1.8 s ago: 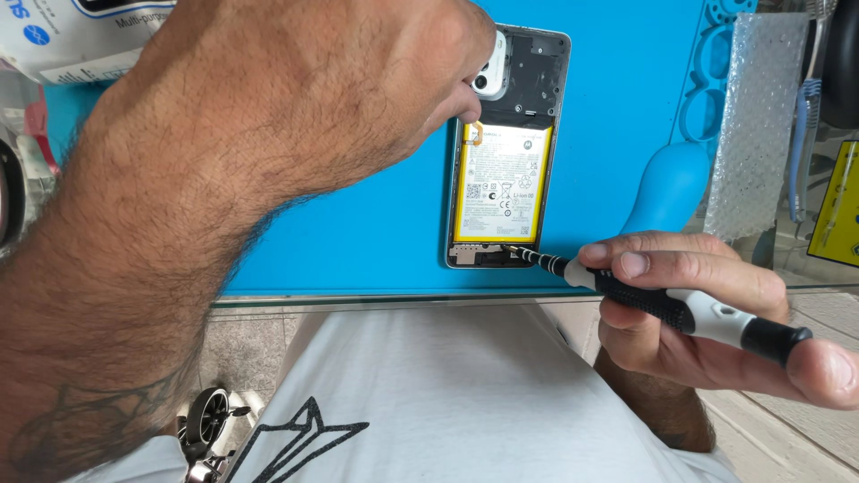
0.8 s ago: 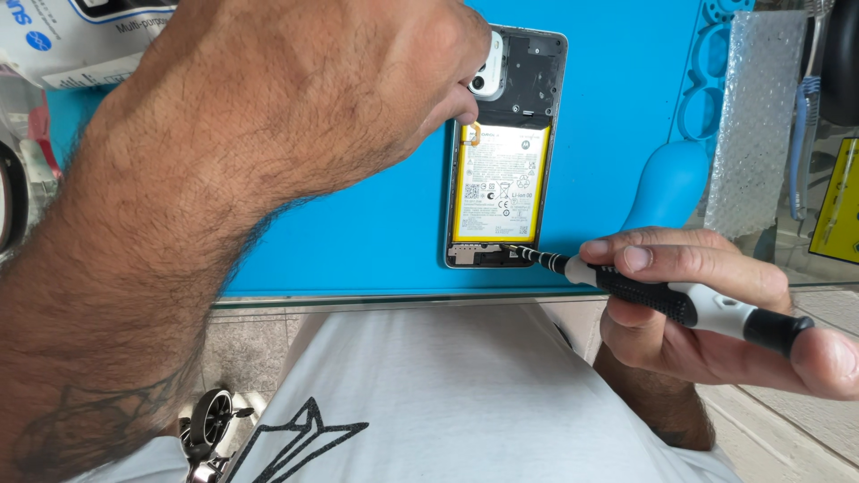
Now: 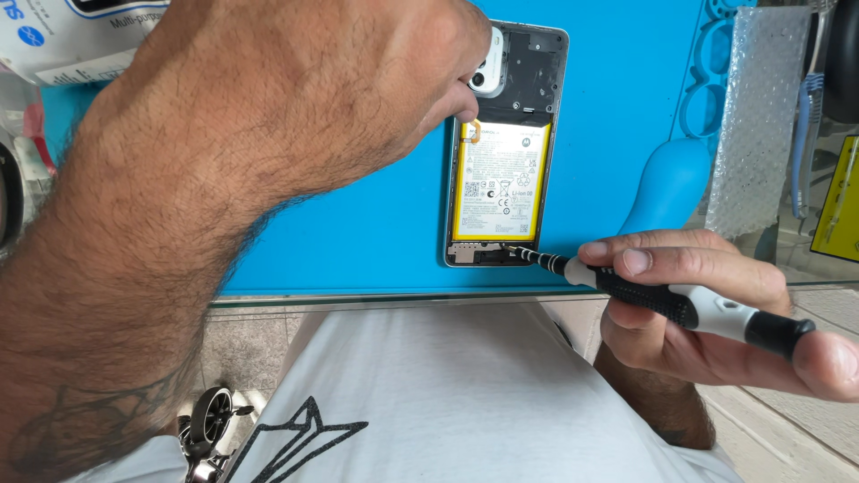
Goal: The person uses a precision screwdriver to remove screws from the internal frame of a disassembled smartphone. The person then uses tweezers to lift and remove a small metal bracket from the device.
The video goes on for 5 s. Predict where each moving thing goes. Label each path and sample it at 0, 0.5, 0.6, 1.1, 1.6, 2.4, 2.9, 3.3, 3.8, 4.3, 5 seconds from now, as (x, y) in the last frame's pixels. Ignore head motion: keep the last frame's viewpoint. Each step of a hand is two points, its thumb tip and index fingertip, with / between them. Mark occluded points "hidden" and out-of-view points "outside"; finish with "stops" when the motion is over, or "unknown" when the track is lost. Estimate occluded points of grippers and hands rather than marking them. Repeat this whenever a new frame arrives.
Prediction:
black and white precision screwdriver: (664, 298) (666, 298) (667, 298) (671, 302) (677, 296) (666, 296) (681, 295) (668, 296) (668, 298) (655, 308) (618, 305)
left hand: (448, 81)/(388, 57) (454, 81)/(373, 65) (454, 86)/(373, 65) (455, 88)/(373, 69) (454, 79)/(380, 74) (459, 88)/(384, 62) (459, 76)/(374, 71) (451, 88)/(379, 72) (455, 87)/(380, 69) (475, 99)/(404, 72) (531, 255)/(517, 239)
right hand: (612, 311)/(814, 341) (603, 312)/(812, 335) (603, 315)/(814, 336) (623, 312)/(830, 339) (638, 312)/(836, 332) (616, 309)/(820, 328) (642, 310)/(853, 334) (621, 299)/(815, 326) (623, 314)/(818, 336) (581, 311)/(755, 319) (576, 308)/(552, 262)

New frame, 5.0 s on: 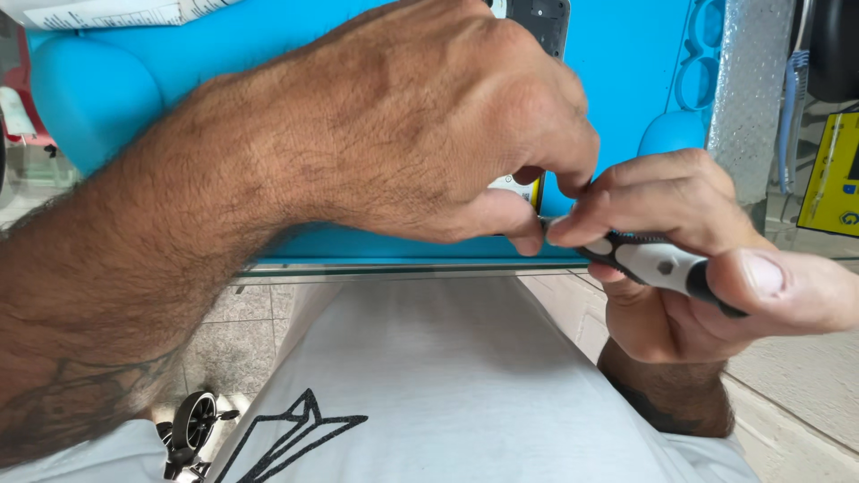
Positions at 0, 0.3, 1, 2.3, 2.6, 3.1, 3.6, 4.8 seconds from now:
black and white precision screwdriver: (638, 258) (638, 241) (645, 233) (641, 230) (635, 232) (629, 250) (622, 231) (583, 244)
opened smartphone with exposed battery: (521, 114) (521, 111) (516, 107) (505, 109) (502, 108) (500, 110) (507, 113) (498, 112)
left hand: (550, 214)/(535, 199) (550, 237)/(529, 202) (557, 229)/(535, 205) (543, 223)/(523, 199) (535, 221)/(532, 202) (541, 239)/(524, 210) (553, 249)/(544, 218) (532, 237)/(473, 213)
right hand: (597, 261)/(570, 221) (619, 232)/(751, 232) (595, 237)/(786, 242) (624, 221)/(798, 226) (616, 236)/(779, 234) (556, 242)/(573, 242) (584, 263)/(697, 196) (593, 259)/(621, 246)

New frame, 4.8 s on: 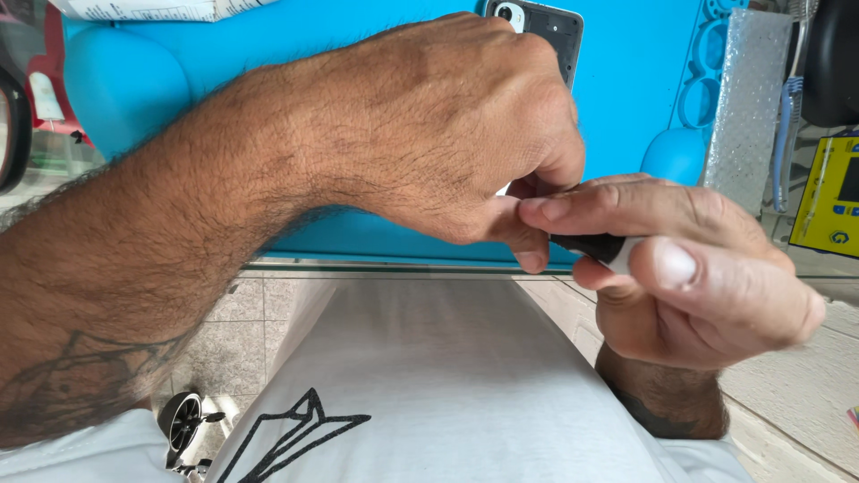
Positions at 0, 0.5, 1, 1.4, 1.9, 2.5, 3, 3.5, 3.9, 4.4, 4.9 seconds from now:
black and white precision screwdriver: (601, 247) (597, 244) (600, 242) (591, 248) (605, 241) (595, 248) (591, 248) (598, 249) (594, 250) (732, 208) outside
left hand: (544, 242)/(490, 217) (547, 258)/(527, 230) (540, 231)/(532, 227) (542, 257)/(513, 224) (540, 243)/(516, 220) (537, 228)/(512, 219) (526, 206)/(510, 207) (533, 209)/(513, 205) (526, 212)/(522, 198) (527, 190)/(515, 169) (526, 196)/(490, 183)
right hand: (609, 263)/(640, 249) (541, 268)/(641, 255) (528, 244)/(660, 227) (529, 276)/(646, 241) (593, 280)/(688, 239) (533, 266)/(652, 239) (535, 274)/(641, 262) (555, 272)/(665, 257) (539, 271)/(638, 268) (713, 234)/(812, 177) outside

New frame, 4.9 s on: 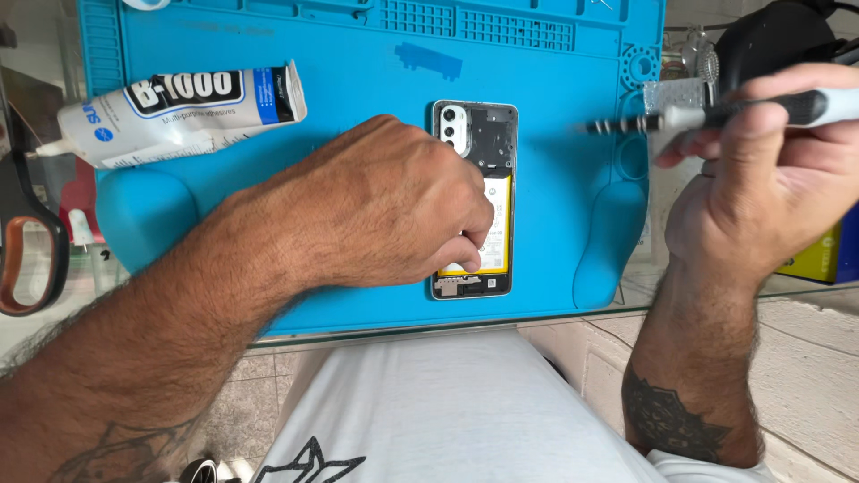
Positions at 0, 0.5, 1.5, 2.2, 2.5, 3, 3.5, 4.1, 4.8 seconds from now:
black and white precision screwdriver: (725, 115) (646, 59) (649, 296) (668, 297) (673, 295) (702, 289) (709, 284) (702, 278) (695, 321)
left hand: (485, 259)/(455, 248) (482, 260)/(449, 238) (469, 221)/(459, 199) (535, 236)/(530, 204) (538, 222)/(532, 208) (561, 253)/(570, 227) (567, 251)/(574, 225) (573, 249)/(571, 223) (540, 284)/(567, 255)
right hand: (768, 111)/(756, 94) (651, 47)/(658, 39) (661, 318)/(672, 286) (670, 319)/(670, 280) (674, 313)/(675, 277) (721, 308)/(710, 270) (739, 308)/(718, 265) (721, 301)/(705, 259) (719, 351)/(710, 302)

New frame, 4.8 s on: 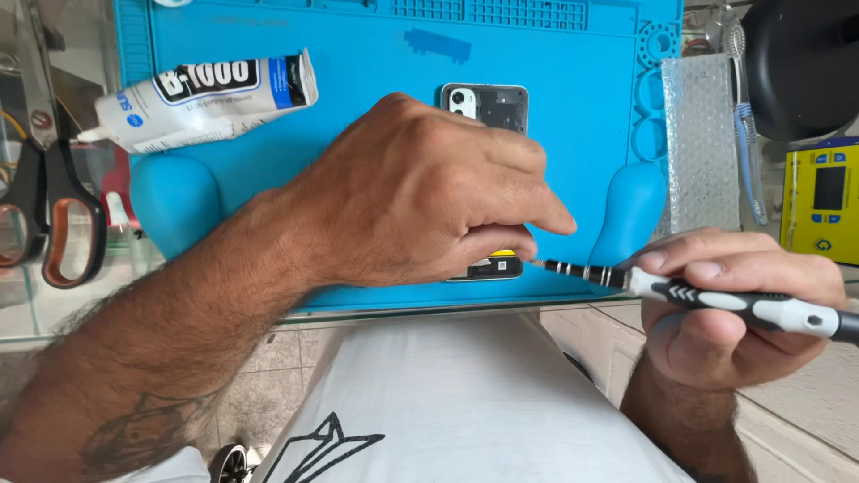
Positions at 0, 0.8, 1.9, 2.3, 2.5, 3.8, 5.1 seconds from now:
black and white precision screwdriver: (698, 297) (720, 221) (704, 222) (699, 245) (664, 309) (584, 294) (515, 306)
left hand: (535, 260)/(560, 228) (570, 203)/(566, 192) (546, 171)/(510, 169) (561, 245)/(557, 179) (547, 309)/(552, 275) (512, 288)/(507, 258) (505, 317)/(469, 277)
right hand: (720, 325)/(716, 278) (775, 239)/(744, 199) (719, 246)/(724, 199) (696, 259)/(734, 223) (613, 333)/(794, 272) (601, 310)/(546, 254) (536, 321)/(546, 297)

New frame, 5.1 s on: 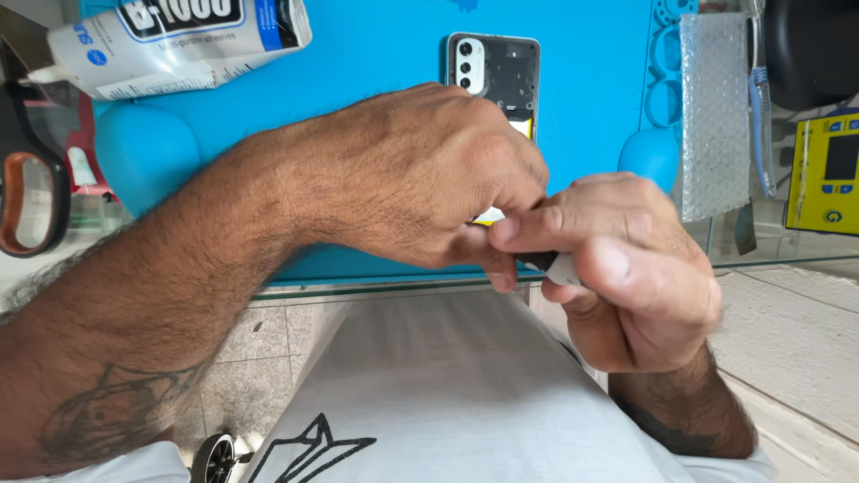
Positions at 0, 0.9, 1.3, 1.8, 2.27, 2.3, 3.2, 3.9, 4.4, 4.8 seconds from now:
black and white precision screwdriver: (550, 264) (540, 254) (531, 252) (556, 262) (522, 263) (521, 264) (556, 253) (726, 199) (766, 30) outside
left hand: (522, 286)/(483, 245) (540, 284)/(513, 261) (535, 281)/(503, 256) (531, 276)/(493, 245) (513, 260)/(505, 253) (514, 266)/(502, 254) (502, 234)/(506, 250) (494, 81)/(458, 93) (501, 84)/(467, 70) (504, 94)/(455, 96)
right hand: (567, 285)/(598, 247) (518, 289)/(574, 247) (513, 280)/(559, 249) (565, 311)/(568, 281) (539, 275)/(539, 268) (554, 273)/(539, 270) (518, 256)/(587, 227) (739, 232)/(758, 181) (798, 12)/(770, 9) outside

